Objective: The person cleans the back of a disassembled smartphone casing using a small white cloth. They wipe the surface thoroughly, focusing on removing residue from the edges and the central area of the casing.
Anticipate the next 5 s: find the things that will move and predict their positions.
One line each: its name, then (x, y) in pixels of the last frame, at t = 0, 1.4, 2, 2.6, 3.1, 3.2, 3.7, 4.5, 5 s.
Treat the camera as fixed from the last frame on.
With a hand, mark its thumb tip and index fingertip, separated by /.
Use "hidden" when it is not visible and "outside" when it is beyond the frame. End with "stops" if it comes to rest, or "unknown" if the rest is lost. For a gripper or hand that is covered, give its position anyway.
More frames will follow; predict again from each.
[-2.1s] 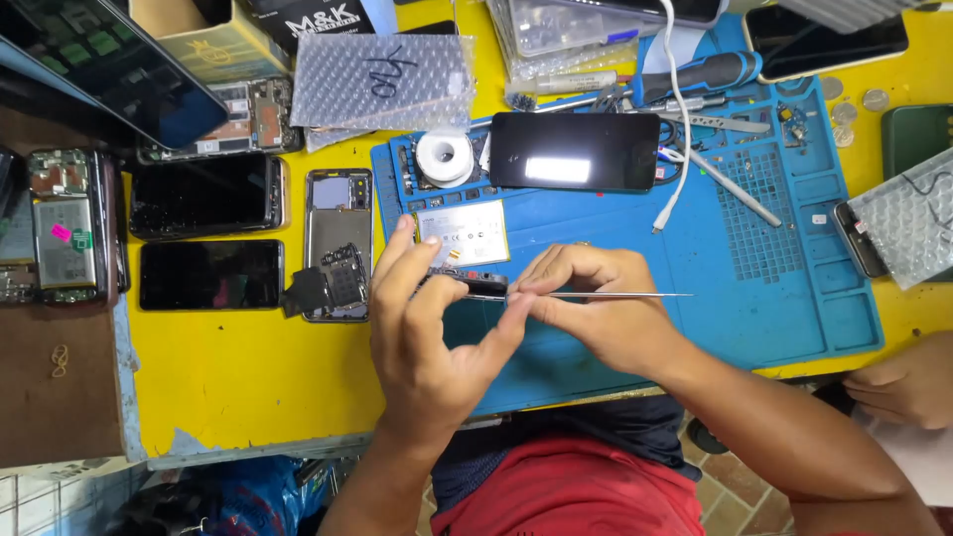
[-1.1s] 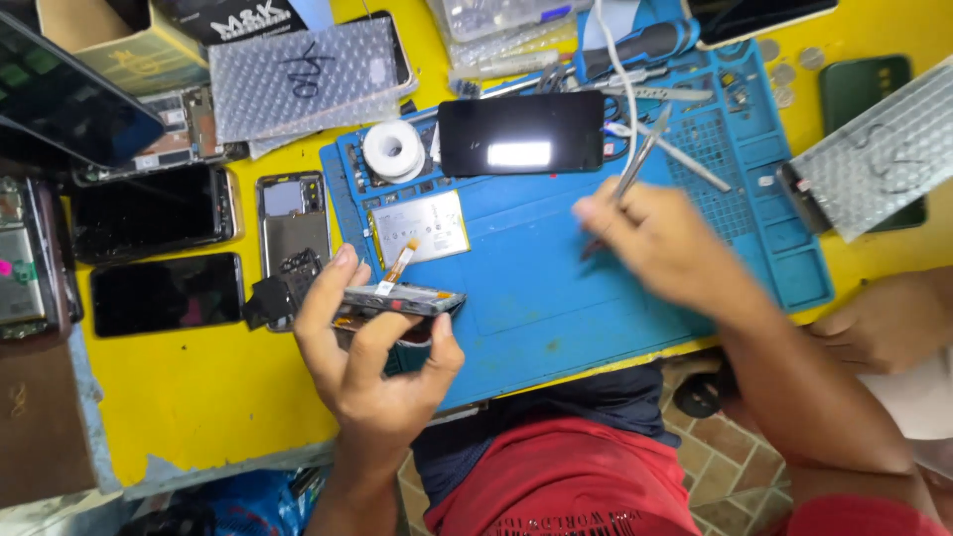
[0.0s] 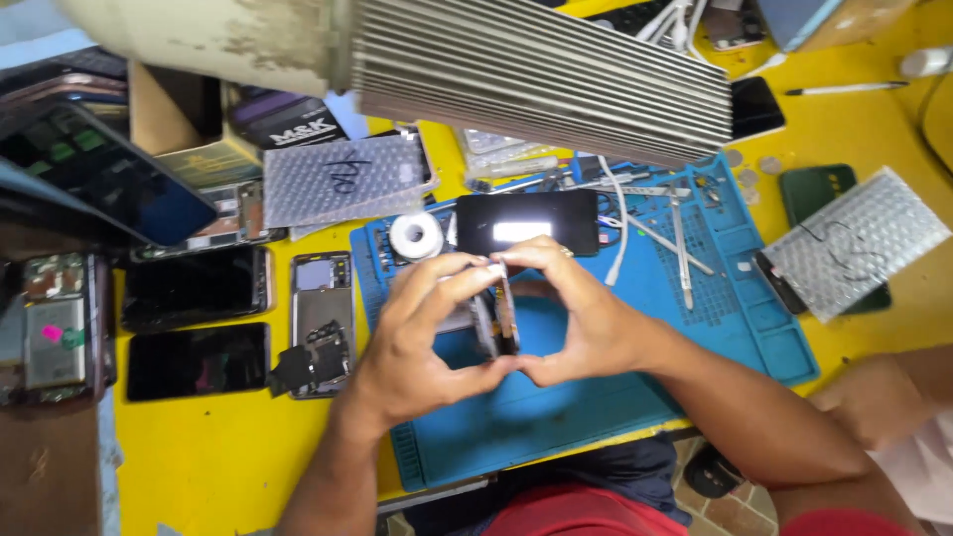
gray phone casing frame: (482, 320) (425, 289) (373, 291) (337, 301) (382, 288) (421, 300) (467, 319) (532, 383) (527, 385)
phone display panel with orange flex cable: (506, 310) (541, 273) (554, 268) (603, 243) (609, 237) (600, 240) (649, 180) hidden hidden
silver craft knife: (664, 243) (664, 243) (664, 243) (664, 243) (664, 243) (664, 243) (664, 243) (664, 243) (666, 222)
left hand: (522, 360)/(494, 273) (455, 322)/(395, 212) (434, 318)/(386, 207) (390, 346)/(391, 217) (402, 322)/(439, 233) (434, 322)/(471, 259) (482, 322)/(494, 298) (536, 365)/(532, 334) (578, 448)/(614, 438)
right hand: (508, 366)/(500, 258) (545, 316)/(555, 207) (576, 317)/(586, 212) (668, 228)/(590, 151) (612, 176)/(569, 176) (612, 176)/(588, 183) (678, 129)/(674, 93) (653, 219)/(653, 211) (656, 225)/(665, 214)

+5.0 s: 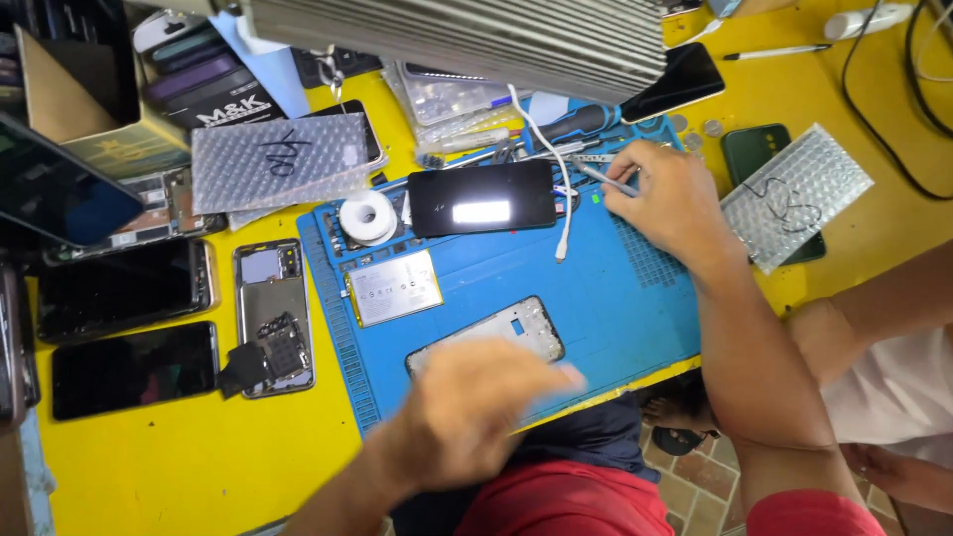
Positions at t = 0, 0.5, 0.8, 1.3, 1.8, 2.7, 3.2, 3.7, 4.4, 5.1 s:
gray phone casing frame: (488, 337) (488, 337) (471, 354) (469, 367) (477, 350) (436, 332) (425, 326) stops
silver craft knife: (612, 183) (567, 224) (608, 194) hidden hidden (451, 341) (450, 337) stops
desk lamp with finned metal head: (462, 42) (462, 42) (510, 38) (589, 33) hidden hidden hidden hidden hidden hidden
left hand: (538, 408)/(573, 394) (501, 456)/(530, 446) (466, 418)/(434, 339) (468, 413)/(436, 346) (478, 398)/(449, 331) (452, 407)/(426, 388) (441, 416)/(457, 393) (449, 414)/(463, 396) stops
right hand: (605, 191)/(613, 180) (572, 230)/(575, 217) (626, 204)/(607, 182) (628, 64)/(630, 37) (665, 60)/(674, 68) (462, 369)/(449, 358) (452, 376)/(442, 360) (449, 372)/(441, 358) (446, 369)/(438, 354) (444, 364)/(437, 354)

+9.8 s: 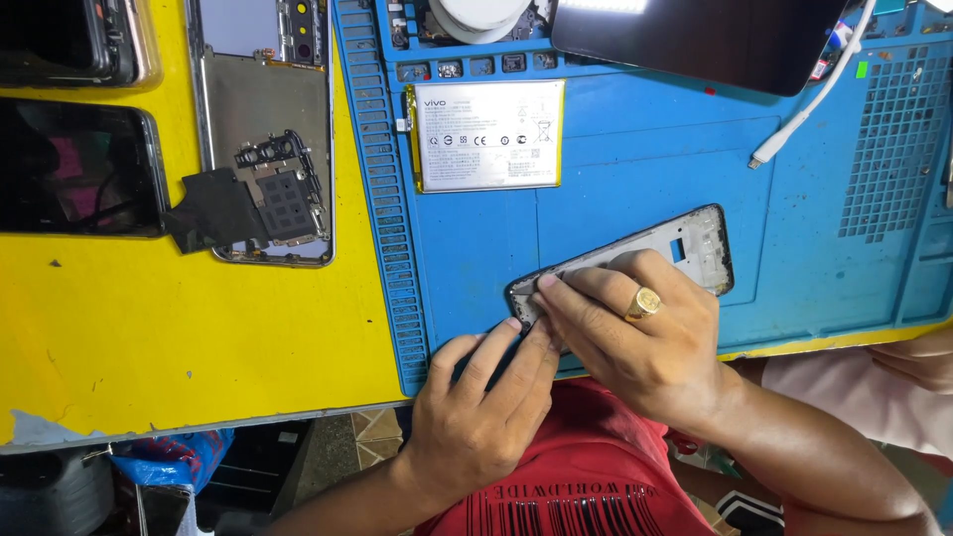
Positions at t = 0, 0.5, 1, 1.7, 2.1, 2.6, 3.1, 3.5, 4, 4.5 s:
gray phone casing frame: (621, 275) (622, 277) (627, 288) (635, 288) (631, 289) (631, 289) (631, 289) (632, 294) (685, 294) (658, 273)
silver craft knife: hidden hidden (665, 319) (679, 318) (672, 316) (667, 319) (792, 287) (773, 264) (743, 159) (748, 205)
left hand: (547, 365)/(558, 343) (547, 364)/(559, 344) (539, 320)/(506, 291) (517, 290)/(495, 318) (498, 382)/(488, 395) (377, 528)/(362, 511) (395, 499)/(397, 487) (528, 337)/(539, 344) (688, 442)/(692, 426) (673, 400)/(674, 354)
right hand: (542, 299)/(544, 282) (551, 293)/(552, 274) (597, 314)/(603, 300) (600, 314)/(610, 302) (598, 313)/(607, 300) (611, 321)/(618, 303) (767, 281)/(766, 255) (737, 265)/(741, 239) (712, 176)/(694, 165) (694, 224)/(781, 91)

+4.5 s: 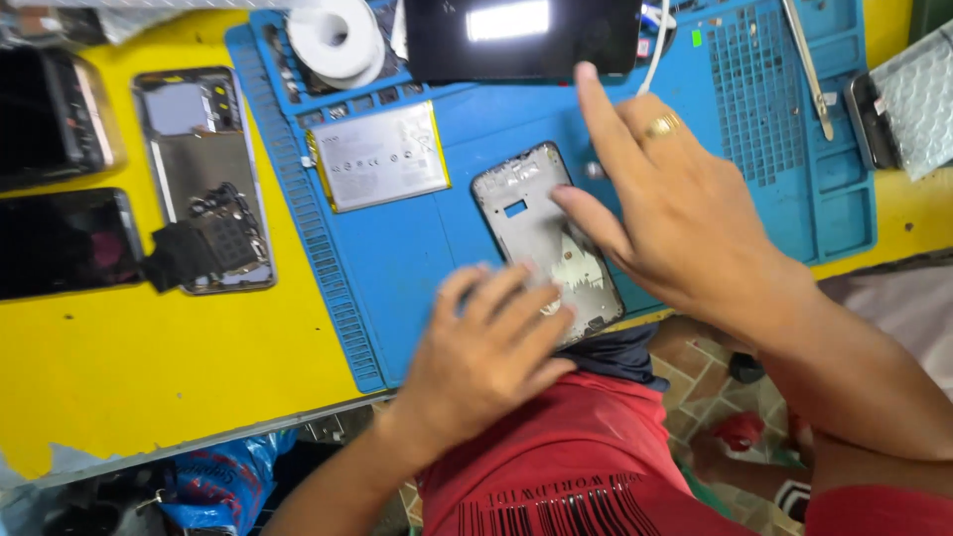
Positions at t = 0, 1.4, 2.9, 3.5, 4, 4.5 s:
silver craft knife: (596, 171) (622, 309) stops
left hand: (579, 357)/(568, 314) (541, 340)/(537, 264) (548, 329)/(533, 251) stops
right hand: (562, 197)/(585, 73) (566, 333)/(559, 317) (563, 332)/(558, 318) (562, 328)/(557, 313) stops

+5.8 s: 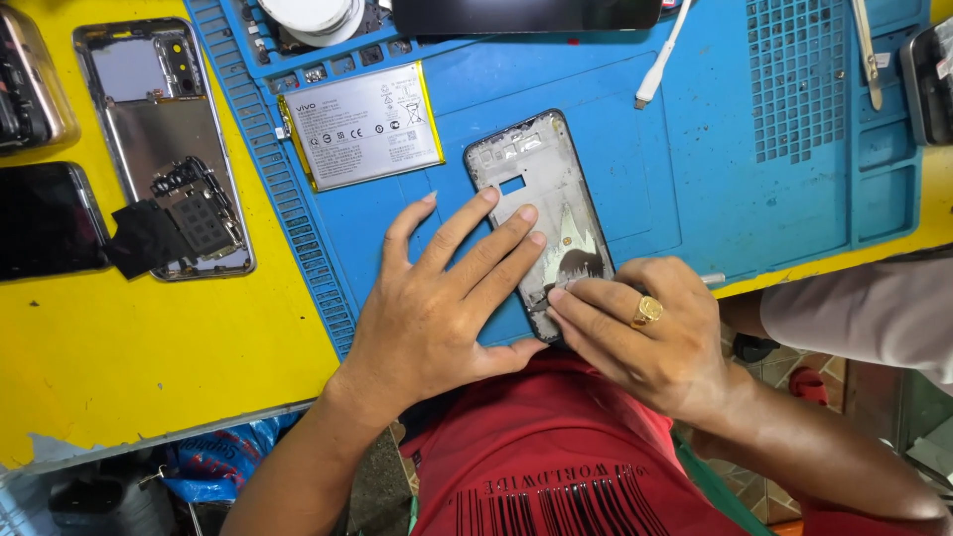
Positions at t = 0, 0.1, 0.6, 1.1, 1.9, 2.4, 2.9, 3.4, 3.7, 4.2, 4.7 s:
silver craft knife: (633, 295) (634, 301) (634, 290) (634, 299) (635, 297) (630, 288) (652, 279) (661, 279) (651, 330) (647, 300) (631, 290)
left hand: (548, 331)/(539, 242) (550, 331)/(538, 242) (550, 331)/(538, 240) (548, 333)/(540, 242) (548, 332)/(540, 243) (548, 334)/(539, 242) (525, 297)/(543, 287) (555, 314)/(537, 327) (510, 445)/(471, 440) (508, 502)/(455, 481) (519, 313)/(525, 244)
right hand: (556, 314)/(557, 296) (563, 322)/(560, 302) (557, 310)/(558, 294) (564, 320)/(561, 303) (563, 323)/(561, 303) (554, 309)/(557, 293) (582, 294)/(584, 276) (586, 299)/(588, 282) (582, 364)/(585, 341) (581, 326)/(580, 301) (562, 318)/(561, 299)

